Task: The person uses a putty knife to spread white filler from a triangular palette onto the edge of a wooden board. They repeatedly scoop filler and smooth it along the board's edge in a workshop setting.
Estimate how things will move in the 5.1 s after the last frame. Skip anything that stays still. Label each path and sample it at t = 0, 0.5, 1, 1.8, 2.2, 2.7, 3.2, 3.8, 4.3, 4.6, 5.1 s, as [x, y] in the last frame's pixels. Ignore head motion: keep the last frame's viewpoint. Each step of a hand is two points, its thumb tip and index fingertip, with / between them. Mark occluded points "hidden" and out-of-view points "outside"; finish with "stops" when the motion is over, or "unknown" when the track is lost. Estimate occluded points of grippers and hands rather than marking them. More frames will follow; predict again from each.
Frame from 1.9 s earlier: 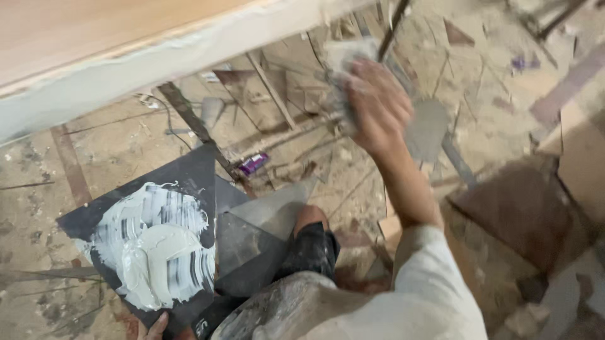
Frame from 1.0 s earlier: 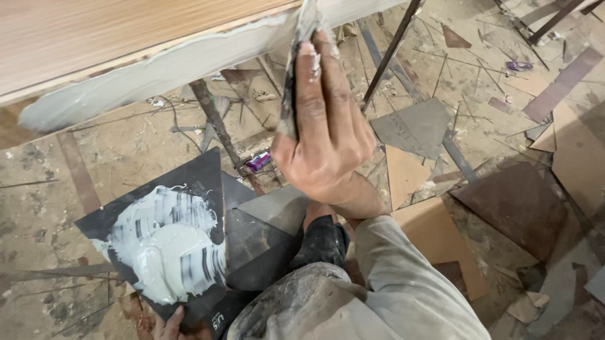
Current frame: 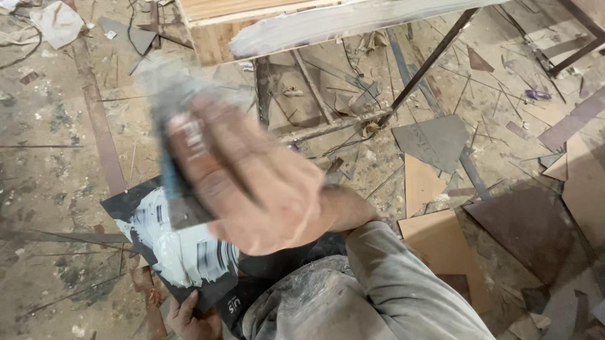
flat metal putty knife: [180, 137] [413, 105] [445, 42] [447, 45] [379, 70] [382, 46] [462, 47] [294, 116] [310, 79] [405, 121] [282, 72]
dark triangular palette with white filler: [175, 246] [191, 230] [180, 228] [192, 226] [189, 226] [190, 230] [191, 229] [192, 230] [195, 231] [197, 230] [190, 238]
left hand: [194, 297]/[188, 282] [194, 291]/[182, 274] [190, 295]/[182, 273] [197, 290]/[191, 274] [197, 288]/[192, 268] [197, 292]/[184, 269] [199, 292]/[187, 279] [199, 288]/[188, 267] [199, 287]/[189, 267] [199, 289]/[189, 269] [196, 293]/[185, 271]
right hand: [187, 193]/[203, 130] [407, 118]/[423, 107] [417, 53]/[432, 42] [453, 53]/[477, 33] [373, 105]/[388, 74] [345, 88]/[361, 70] [441, 80]/[463, 65] [296, 142]/[311, 109] [304, 93]/[300, 88] [386, 124]/[396, 107] [268, 121]/[293, 81]

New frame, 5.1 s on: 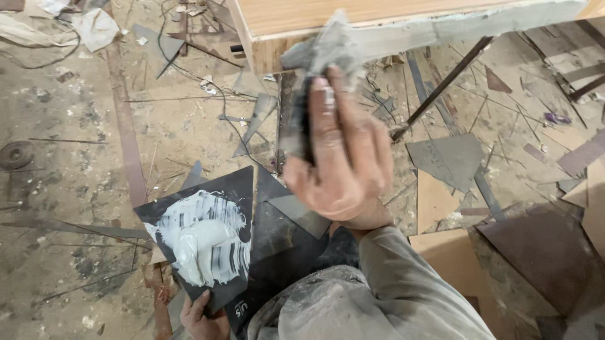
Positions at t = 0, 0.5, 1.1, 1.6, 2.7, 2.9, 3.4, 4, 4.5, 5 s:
flat metal putty knife: [317, 83] [304, 156] [565, 97] [502, 43] [513, 60] [479, 93] [534, 47] [562, 90] [516, 60] [387, 183]
dark triangular palette with white filler: [203, 238] [199, 242] [230, 216] [232, 226] [274, 203] [280, 201] [285, 204] [303, 194] [290, 198] [306, 181]
left hand: [206, 293]/[196, 270] [201, 302]/[191, 279] [217, 274]/[216, 254] [228, 277]/[224, 260] [255, 255]/[251, 236] [260, 253]/[257, 236] [263, 249]/[263, 232] [281, 240]/[283, 228] [269, 244]/[269, 228] [286, 253]/[285, 245]
right hand: [300, 128]/[326, 91] [328, 175]/[333, 161] [544, 110]/[582, 97] [472, 74]/[493, 51] [495, 85]/[526, 63] [488, 105]/[504, 81] [518, 71]/[535, 50] [554, 93]/[581, 85] [498, 83]/[524, 64] [394, 193]/[395, 188]

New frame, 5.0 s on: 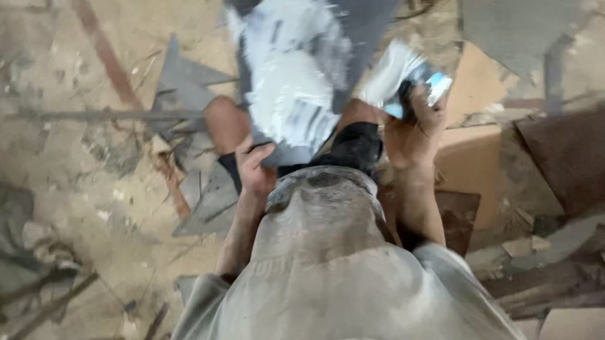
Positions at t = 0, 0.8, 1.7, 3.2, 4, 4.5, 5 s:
flat metal putty knife: [405, 80] [328, 121] [428, 102] outside outside hidden outside
dark triangular palette with white filler: [298, 66] [311, 83] [397, 68] [339, 66] [331, 70] [318, 74] [320, 76]
left hand: [274, 156]/[272, 149] [282, 150]/[286, 143] [344, 137]/[349, 120] [306, 127]/[308, 112] [301, 129]/[303, 112] [299, 129]/[297, 111] [297, 135]/[297, 121]
right hand: [411, 96]/[414, 87] [330, 139]/[319, 131] [442, 121]/[436, 99] outside unknown

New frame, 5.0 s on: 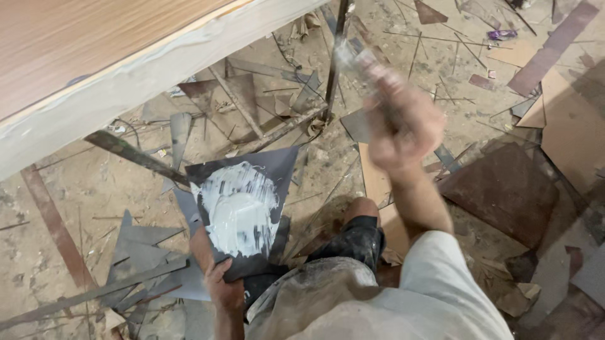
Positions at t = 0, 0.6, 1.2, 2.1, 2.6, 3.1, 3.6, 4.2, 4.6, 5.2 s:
flat metal putty knife: [361, 68] [355, 16] [396, 13] [427, 19] [388, 34] [427, 8] [330, 38] [356, 61] [333, 33] [367, 24]
right hand: [375, 87]/[381, 72] [355, 18]/outside outside [420, 20]/outside [394, 31]/[396, 17] outside [332, 59]/[339, 13] [357, 92]/[357, 72] [317, 62]/[315, 43] [370, 36]/[384, 12]

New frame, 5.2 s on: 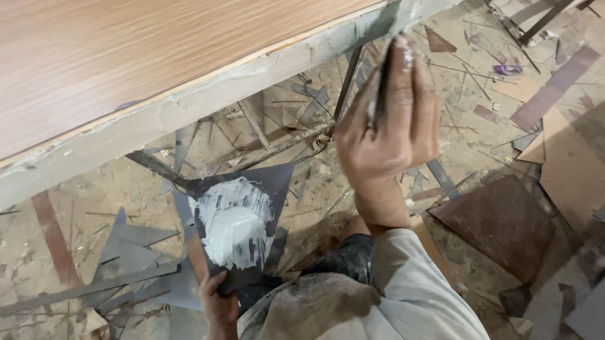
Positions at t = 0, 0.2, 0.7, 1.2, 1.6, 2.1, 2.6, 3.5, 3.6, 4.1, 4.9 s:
flat metal putty knife: [389, 59] [352, 73] [299, 144] [273, 136] [364, 93] [196, 145] [80, 205] outside outside [123, 226] [209, 173]
dark triangular palette with white filler: [237, 222] [233, 226] [238, 222] [234, 224] [235, 227] [227, 230] [210, 238] [204, 241] stops
left hand: [221, 274]/[221, 260] [220, 276]/[219, 261] [224, 272]/[222, 254] [223, 272]/[221, 261] [222, 275]/[220, 259] [220, 277]/[217, 261] [214, 279]/[213, 262] [203, 278]/[201, 265] [200, 279]/[198, 266] [198, 289]/[196, 275] [197, 292]/[194, 276]
right hand: [391, 70]/[407, 49] [353, 94]/[366, 70] [301, 178]/[312, 150] [288, 147]/[286, 137] [364, 102]/[379, 84] [180, 167]/[207, 121] [86, 258]/[90, 193] outside outside [126, 258]/[133, 257] [218, 179]/[194, 184]

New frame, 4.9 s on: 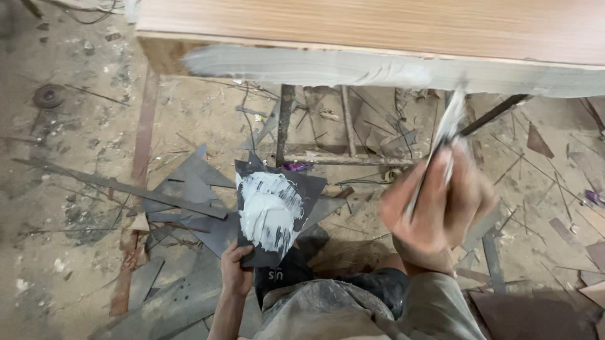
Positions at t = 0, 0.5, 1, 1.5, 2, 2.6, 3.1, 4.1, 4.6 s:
flat metal putty knife: [438, 151] [330, 110] [184, 169] [459, 121] [388, 136] [397, 112] [436, 148] [463, 233] [389, 227]
dark triangular palette with white filler: [272, 210] [259, 216] [293, 189] [278, 208] [283, 214] [277, 212] [286, 212] [318, 189] [356, 222]
left hand: [249, 249]/[252, 234] [242, 253]/[244, 239] [237, 252]/[239, 236] [254, 243]/[257, 227] [256, 249]/[258, 235] [254, 249]/[258, 233] [258, 244]/[261, 230] [295, 253]/[294, 227] [320, 269]/[331, 246]
right hand: [428, 160]/[430, 153] [287, 152]/[321, 118] [187, 198]/[180, 200] [421, 152]/[437, 147] [380, 153]/[385, 146] [351, 135]/[383, 124] [399, 195]/[417, 182] [466, 244]/[470, 236] [398, 243]/[398, 231]

